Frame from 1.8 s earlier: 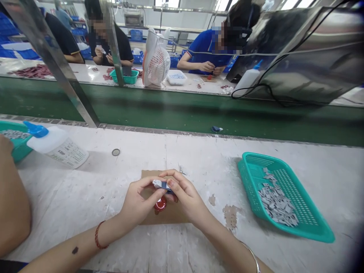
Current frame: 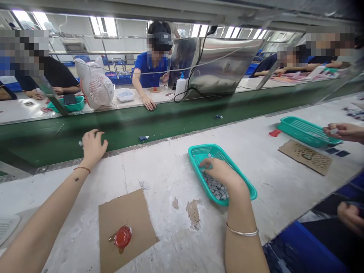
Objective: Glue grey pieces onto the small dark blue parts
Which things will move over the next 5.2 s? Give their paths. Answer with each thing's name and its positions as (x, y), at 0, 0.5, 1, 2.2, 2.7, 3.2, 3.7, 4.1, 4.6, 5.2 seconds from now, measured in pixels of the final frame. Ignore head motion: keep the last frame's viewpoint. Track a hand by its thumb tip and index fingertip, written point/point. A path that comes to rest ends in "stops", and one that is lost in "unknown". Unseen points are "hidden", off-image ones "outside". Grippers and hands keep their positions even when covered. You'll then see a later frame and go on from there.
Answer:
small dark blue part with grey tip: (144, 138) (131, 139) (86, 177) (55, 225) (58, 225) (59, 225) (73, 226) (72, 226) (70, 229) (67, 240)
small flat grey piece: hidden hidden hidden (127, 212) (112, 238) (112, 238) (111, 208) (108, 212) (108, 214) (104, 225)
left hand: (107, 140)/(106, 134) (137, 140)/(138, 138) (115, 168)/(118, 165) (101, 208)/(102, 204) (102, 208)/(104, 204) (102, 208)/(100, 208) (108, 213)/(108, 212) (109, 215)/(110, 211) (108, 217)/(107, 214) (103, 224)/(108, 220)
right hand: (209, 170)/(200, 167) (206, 172)/(202, 175) (201, 167)/(198, 168) (130, 211)/(126, 214) (116, 236)/(113, 243) (116, 237)/(114, 244) (113, 210)/(111, 210) (112, 211)/(108, 211) (110, 214)/(107, 214) (98, 237)/(90, 220)

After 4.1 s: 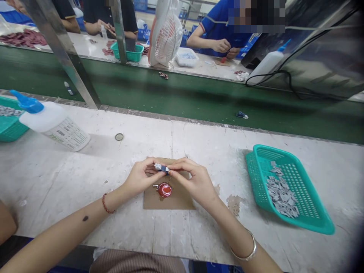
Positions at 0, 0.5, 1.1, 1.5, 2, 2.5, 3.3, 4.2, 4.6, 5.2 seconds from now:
small dark blue part with grey tip: (162, 168) (163, 170) (173, 180) (176, 181) (179, 179) (182, 129) (160, 105) (139, 100) stops
small dark blue part with grey tip: (242, 115) (242, 115) (242, 115) (242, 115) (242, 115) (242, 115) (242, 115) (255, 103) (333, 102) (173, 158)
small flat grey piece: (167, 169) (167, 171) (175, 180) (176, 180) (174, 179) hidden hidden hidden hidden hidden
small flat grey piece: hidden hidden hidden hidden hidden hidden hidden hidden (207, 174) (199, 169)
left hand: (166, 172)/(165, 169) (166, 173)/(165, 170) (175, 178)/(174, 176) (175, 179)/(178, 178) (175, 177)/(177, 179) (158, 130)/(152, 127) (147, 100)/(147, 103) (180, 110)/(185, 107) (177, 109)/(174, 108) (162, 160)/(159, 154)
right hand: (171, 170)/(166, 169) (171, 172)/(167, 170) (167, 186)/(165, 169) (168, 189)/(169, 173) (170, 188)/(171, 173) (279, 158)/(267, 155) (276, 180)/(270, 176) (216, 178)/(205, 179) (210, 175)/(206, 171) (201, 171)/(196, 166)

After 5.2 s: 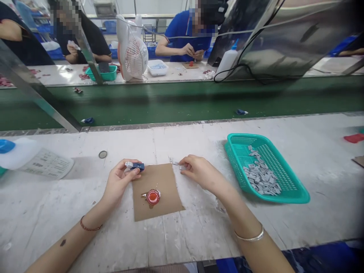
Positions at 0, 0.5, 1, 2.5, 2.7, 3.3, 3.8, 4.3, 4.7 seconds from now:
small dark blue part with grey tip: (136, 166) (131, 172) (129, 172) (132, 176) (133, 178) (145, 180) (157, 177) (151, 139) (124, 120)
small flat grey piece: (182, 168) (162, 181) (150, 198) (146, 177) (148, 178) (157, 181) hidden hidden hidden
left hand: (140, 168)/(139, 163) (143, 173)/(142, 169) (143, 174)/(142, 170) (147, 179)/(148, 174) (146, 181)/(148, 175) (156, 183)/(157, 181) (163, 179)/(164, 176) (146, 141)/(145, 137) (119, 119)/(119, 118)
right hand: (184, 170)/(179, 166) (164, 181)/(161, 182) (153, 196)/(149, 203) (146, 177)/(148, 176) (148, 173)/(148, 172) (153, 170)/(150, 173) (159, 169)/(158, 170) (241, 152)/(237, 153) (247, 167)/(243, 169)

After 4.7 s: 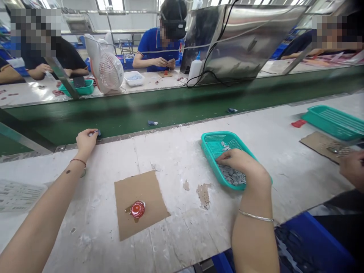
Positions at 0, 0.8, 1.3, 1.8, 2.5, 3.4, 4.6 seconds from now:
small dark blue part with grey tip: (97, 134) (69, 137) (69, 137) (69, 137) hidden hidden hidden
small dark blue part with grey tip: (152, 123) (138, 125) (123, 134) (98, 187) (76, 195) (87, 197) (84, 201)
small flat grey piece: hidden hidden (166, 162) (163, 162) (130, 211) (125, 186) hidden
left hand: (97, 132)/(97, 132) (138, 129)/(142, 123) (128, 135)/(133, 135) (121, 183)/(123, 180) (118, 186)/(119, 183) (126, 191)/(125, 187) (119, 193)/(120, 190)
right hand: (220, 162)/(217, 164) (214, 141)/(212, 140) (171, 163)/(165, 163) (165, 162)/(162, 163) (131, 208)/(132, 212) (127, 186)/(125, 186) (118, 201)/(106, 189)

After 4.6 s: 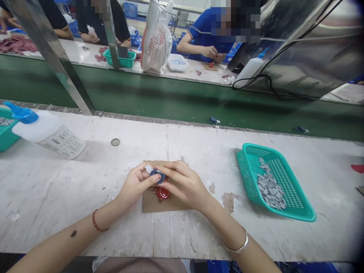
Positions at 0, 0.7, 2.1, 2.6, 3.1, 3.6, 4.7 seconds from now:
small dark blue part with grey tip: (156, 174) (164, 179) hidden (124, 102) (124, 102) (124, 102) hidden
small dark blue part with grey tip: (214, 121) (214, 121) (214, 121) (199, 114) (208, 110) (185, 154) (166, 165)
left hand: (162, 174)/(159, 172) (169, 178)/(167, 175) (131, 102)/(130, 104) (174, 117)/(178, 113) (172, 114)/(176, 114) (163, 155)/(163, 152) (163, 168)/(161, 167)
right hand: (161, 182)/(154, 167) (163, 189)/(161, 170) (264, 162)/(252, 156) (201, 160)/(192, 161) (197, 157)/(195, 155) (196, 158)/(190, 158) (194, 155)/(191, 157)

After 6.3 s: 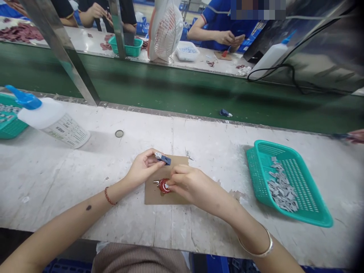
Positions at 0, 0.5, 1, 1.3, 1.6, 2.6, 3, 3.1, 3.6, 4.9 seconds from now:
small dark blue part with grey tip: (164, 159) (164, 160) (162, 160) (163, 162) (170, 164) (207, 146) (143, 102) (136, 98) hidden (110, 92)
small dark blue part with grey tip: (226, 113) (226, 113) (226, 113) (226, 113) (226, 113) (226, 113) (226, 113) (226, 113) (226, 113) (160, 153)
small flat grey piece: (167, 186) (173, 161) (168, 161) (168, 163) (173, 166) (196, 149) hidden hidden hidden hidden
left hand: (167, 162)/(164, 159) (167, 164)/(164, 161) (167, 164)/(163, 162) (167, 166)/(164, 162) (171, 168)/(168, 165) (194, 146)/(191, 139) unknown
right hand: (168, 185)/(168, 192) (173, 163)/(173, 162) (169, 164)/(168, 162) (168, 165)/(168, 163) (176, 157)/(171, 162) (214, 142)/(198, 136) (285, 171)/(280, 167) (282, 177)/(278, 172) (281, 175)/(281, 176) (184, 165)/(176, 163)

